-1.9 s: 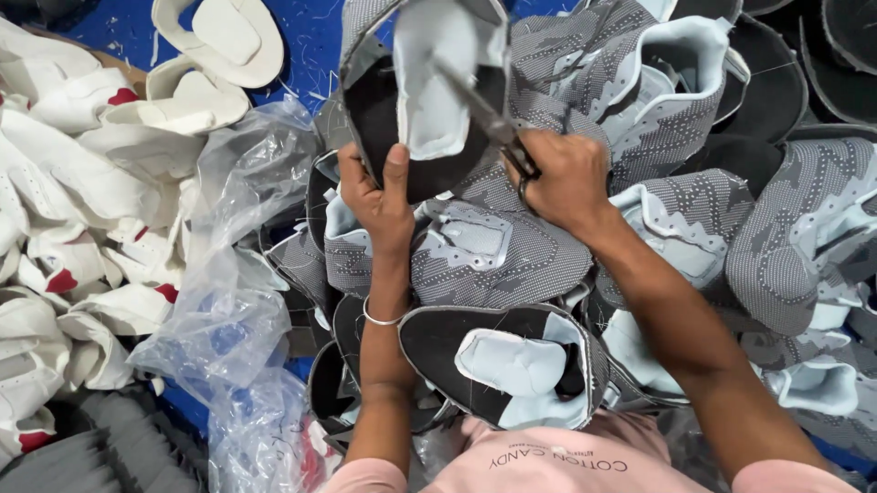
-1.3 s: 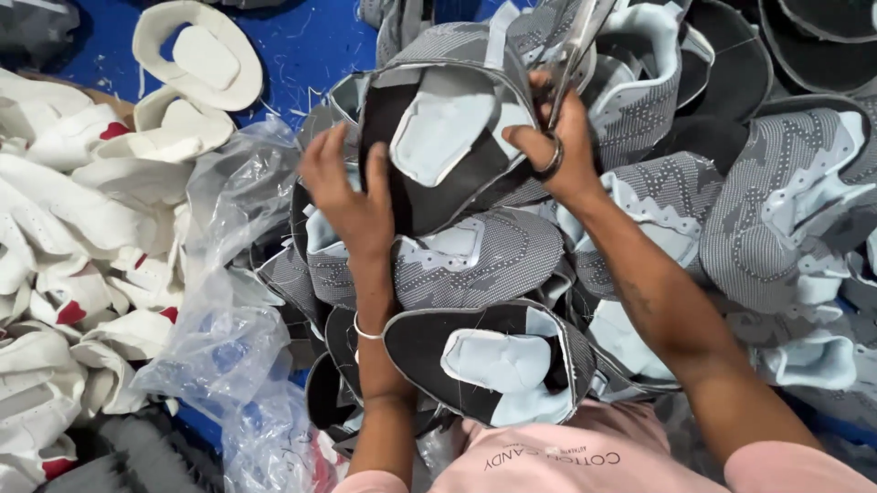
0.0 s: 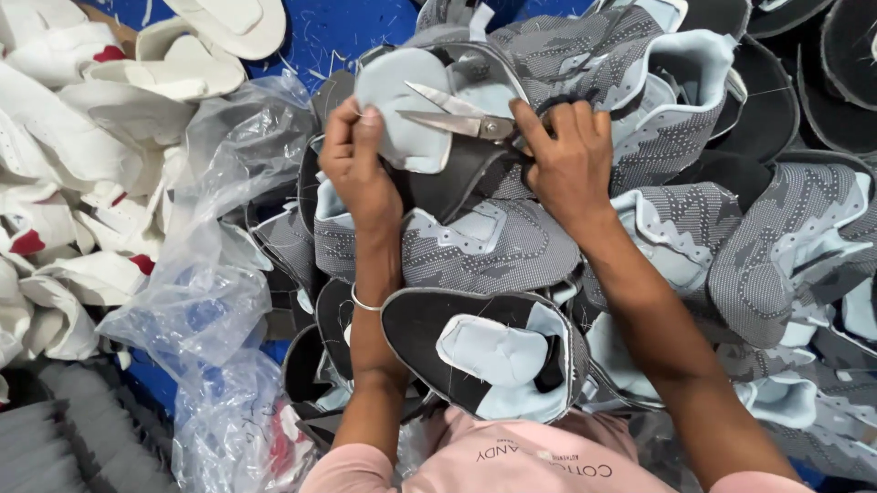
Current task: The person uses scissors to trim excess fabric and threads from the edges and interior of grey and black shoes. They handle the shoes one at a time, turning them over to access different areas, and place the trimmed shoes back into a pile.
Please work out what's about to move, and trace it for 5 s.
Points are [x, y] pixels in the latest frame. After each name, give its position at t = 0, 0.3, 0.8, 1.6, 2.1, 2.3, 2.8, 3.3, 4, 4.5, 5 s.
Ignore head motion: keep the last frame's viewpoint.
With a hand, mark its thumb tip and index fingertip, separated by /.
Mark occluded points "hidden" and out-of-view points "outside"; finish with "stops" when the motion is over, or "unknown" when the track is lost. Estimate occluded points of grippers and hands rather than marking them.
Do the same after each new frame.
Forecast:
metal scissors with black handles: [488, 127] [494, 130] [528, 133] [583, 81] [596, 75] [662, 67] [659, 73] [622, 103] [481, 134] [484, 128] [494, 131]
grey and black shoe upper: [438, 126] [449, 121] [445, 117] [468, 112] [470, 113] [495, 113] [490, 111] [456, 87] [380, 77] [383, 81] [400, 78]
left hand: [369, 114]/[372, 96] [400, 124]/[398, 103] [378, 115]/[374, 97] [493, 177]/[477, 97] [445, 149]/[441, 106] [473, 199]/[465, 183] [447, 148]/[436, 122] [418, 148]/[415, 123] [381, 136]/[329, 87] [383, 138]/[333, 89] [384, 138]/[336, 91]
right hand: [540, 140]/[517, 101] [538, 137]/[518, 95] [524, 147]/[524, 117] [527, 143]/[541, 90] [530, 137]/[550, 99] [575, 112]/[602, 80] [566, 117]/[595, 89] [536, 129]/[567, 97] [504, 162]/[505, 124] [505, 152]/[510, 114] [512, 164]/[521, 128]

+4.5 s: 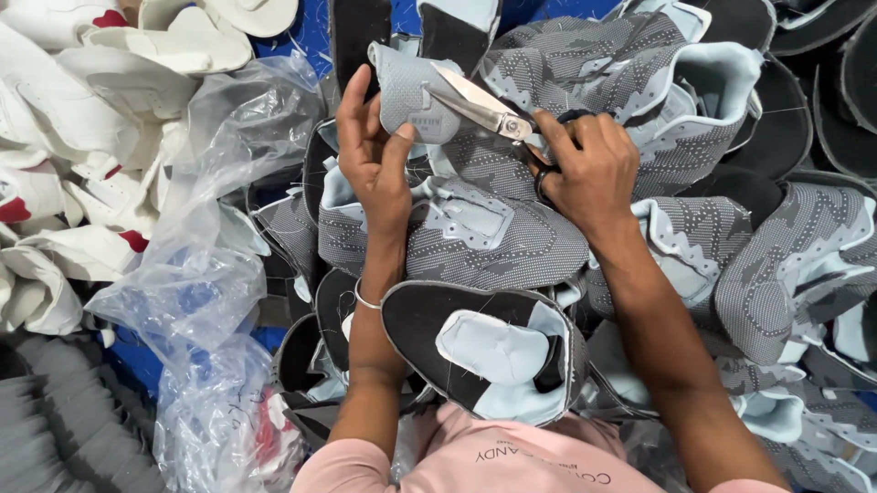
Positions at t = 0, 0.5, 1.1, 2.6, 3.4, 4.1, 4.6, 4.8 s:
metal scissors with black handles: [510, 126] [519, 130] [509, 150] [595, 89] [505, 178] stops
grey and black shoe upper: [414, 68] [432, 67] [472, 78] [507, 104] [379, 80] [400, 77] stops
left hand: [408, 127]/[362, 73] [410, 128]/[365, 75] [391, 118]/[369, 84] [507, 154]/[511, 132] [401, 116]/[401, 119] [400, 119]/[401, 121] [419, 120]/[412, 93] [410, 118]/[411, 111]
right hand: [527, 152]/[538, 113] [534, 164]/[547, 128] [529, 172]/[535, 143] [532, 154]/[550, 121] [556, 199]/[511, 227] [557, 177]/[513, 224] stops

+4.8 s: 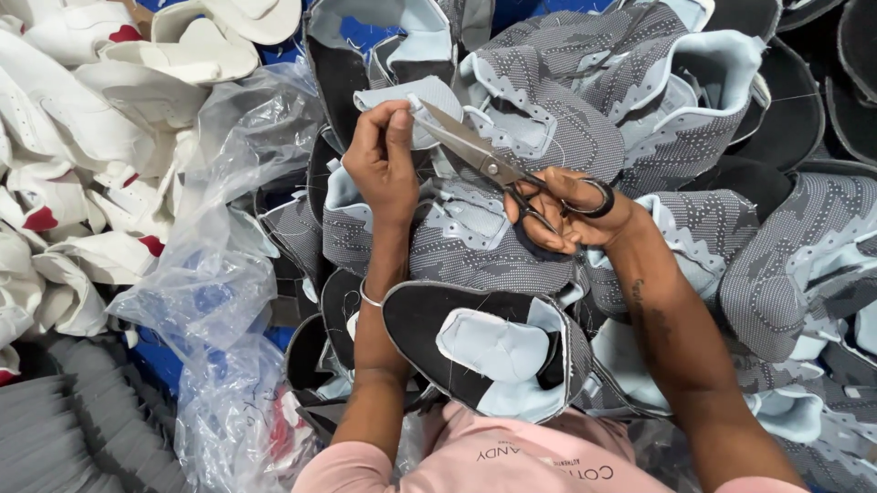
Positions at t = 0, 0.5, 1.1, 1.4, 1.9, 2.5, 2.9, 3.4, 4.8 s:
metal scissors with black handles: [496, 170] [509, 160] [647, 74] [645, 81] [673, 64] [639, 59] [632, 64] [626, 63] [546, 115]
grey and black shoe upper: [386, 75] [391, 71] [491, 101] [505, 87] [475, 79] [527, 105] [518, 103] [515, 95] [377, 130]
left hand: [403, 113]/[405, 106] [396, 119]/[399, 123] [401, 136]/[377, 84] [527, 171]/[494, 81] [423, 123]/[407, 90] [466, 135]/[469, 107] [462, 128]/[463, 103] [516, 116]/[497, 80] [454, 107]/[454, 79]
right hand: [553, 168]/[515, 217] [538, 201]/[518, 210] [565, 116]/[606, 72] [586, 109]/[612, 75] [616, 92]/[628, 59] [586, 117]/[573, 75] [573, 119]/[561, 80] [544, 134]/[545, 77] [532, 126]/[553, 106]

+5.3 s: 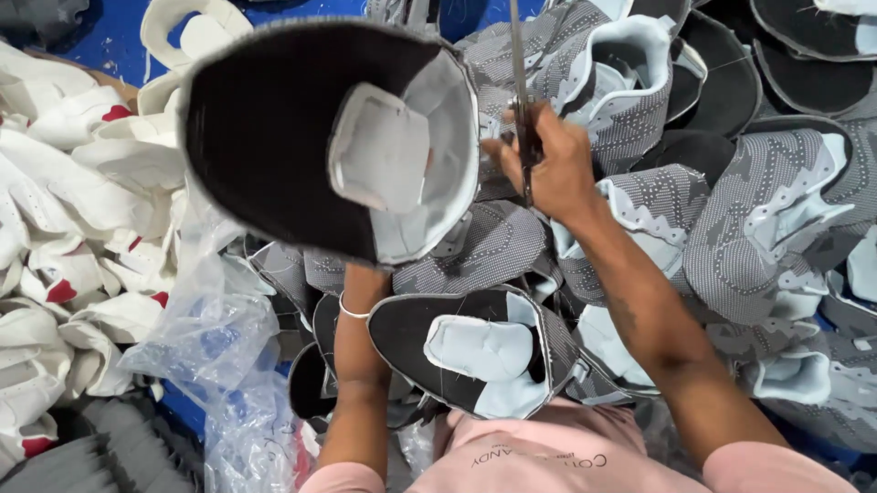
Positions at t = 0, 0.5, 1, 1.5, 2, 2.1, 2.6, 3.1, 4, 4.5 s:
metal scissors with black handles: [522, 110] [534, 104] [531, 76] [526, 90] [522, 86] [520, 87] [517, 85] [548, 72] [554, 76] [523, 102]
grey and black shoe upper: [333, 141] [300, 40] [540, 205] [850, 418] stops
grey and black shoe upper: [493, 116] [493, 116] [493, 116] [493, 116] [493, 116] [493, 116] [433, 154] [418, 160] [410, 153] [246, 107]
left hand: [387, 146]/[398, 124] [325, 107]/[334, 89] [716, 262]/[806, 166] [490, 119]/[501, 91] [458, 150]/[461, 120] [436, 138]/[432, 108] [399, 143]/[379, 108] [390, 132]/[397, 142] [387, 157]/[322, 110] [303, 122]/[271, 138]
right hand: [497, 142]/[509, 120] [496, 124]/[512, 126] [491, 149]/[502, 150] [489, 144]/[496, 138] [489, 136]/[497, 133] [486, 138]/[497, 134] [485, 134]/[497, 131] [506, 122]/[514, 108] [506, 144]/[502, 99] [503, 173]/[488, 129]

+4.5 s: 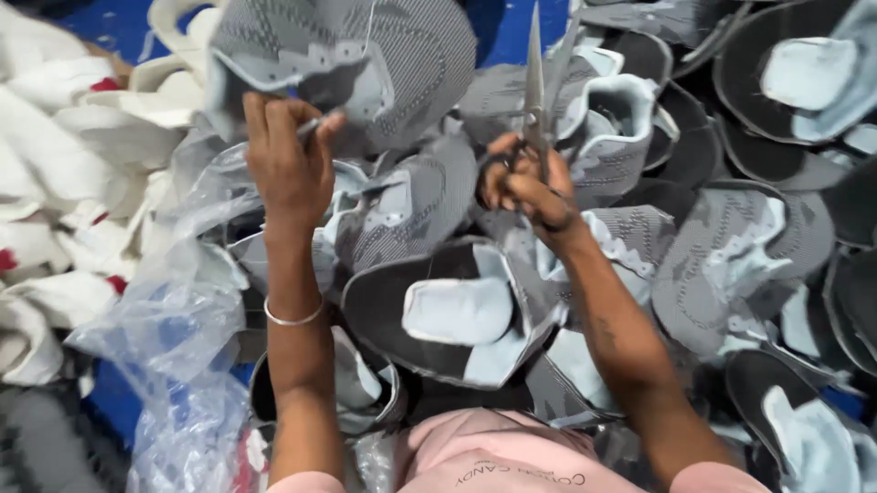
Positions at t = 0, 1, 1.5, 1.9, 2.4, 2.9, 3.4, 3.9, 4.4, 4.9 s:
metal scissors with black handles: [534, 126] [460, 215] [481, 219] [520, 181] [555, 148] [550, 158] [526, 166] [517, 171] [516, 305] [510, 294]
grey and black shoe upper: [343, 68] [338, 100] [378, 122] [347, 196] [452, 208] [449, 264] [434, 225] [437, 237] [443, 238] [445, 242]
left hand: [344, 115]/[313, 124] [303, 153]/[290, 174] [414, 209]/[391, 220] [296, 228]/[300, 248] [375, 212]/[379, 198] [383, 240]/[421, 203] [453, 250]/[442, 222] [448, 257]/[444, 244] [446, 243]/[437, 242] [445, 251]/[444, 249]
right hand: [512, 183]/[500, 148] [510, 262]/[429, 247] [532, 249]/[440, 254] [488, 233]/[491, 216] [507, 202]/[514, 167] [524, 229]/[509, 179] [487, 210]/[488, 184] [489, 222]/[484, 195] [541, 358]/[513, 333] [525, 328]/[508, 333]

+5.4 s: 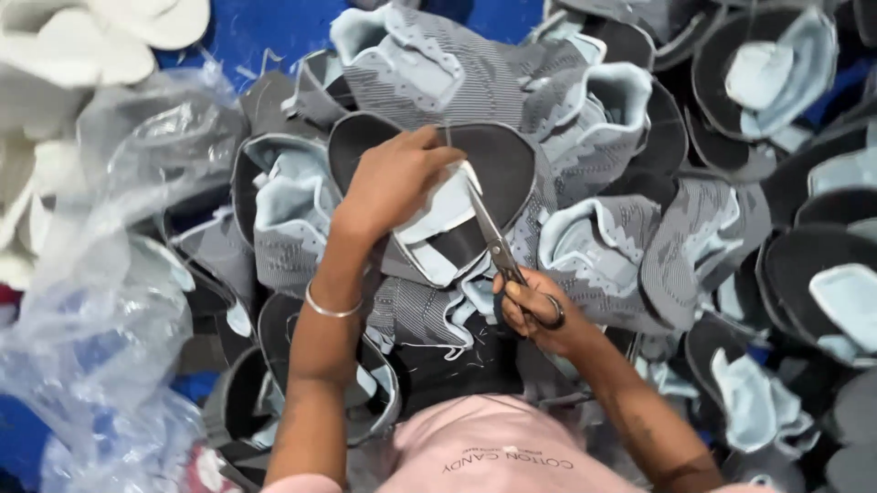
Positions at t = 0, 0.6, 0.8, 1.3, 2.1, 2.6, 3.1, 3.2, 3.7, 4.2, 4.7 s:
metal scissors with black handles: [499, 253] [492, 244] [490, 226] [424, 80] [494, 43] [486, 56] [433, 99] [417, 99] [421, 84] [444, 77] [563, 26]
grey and black shoe upper: [459, 194] [456, 195] [445, 192] [422, 192] [369, 50] [402, 55] [296, 69] [282, 66] [273, 75] [297, 67] [401, 73]
left hand: [449, 171]/[465, 154] [439, 156]/[429, 151] [431, 158]/[421, 154] [386, 130]/[375, 120] [396, 119]/[380, 62] [420, 134]/[381, 97] [311, 105]/[282, 79] [318, 108]/[282, 78] [343, 125]/[322, 102] [343, 117]/[321, 99] [385, 159]/[386, 133]
right hand: [511, 280]/[499, 288] [533, 260]/[482, 287] [507, 254]/[490, 268] [403, 91]/[407, 93] [471, 75]/[454, 45] [436, 115]/[444, 74] [430, 121]/[440, 73] [429, 127]/[426, 85] [439, 112]/[436, 67] [453, 114]/[454, 84] [500, 80]/[519, 38]

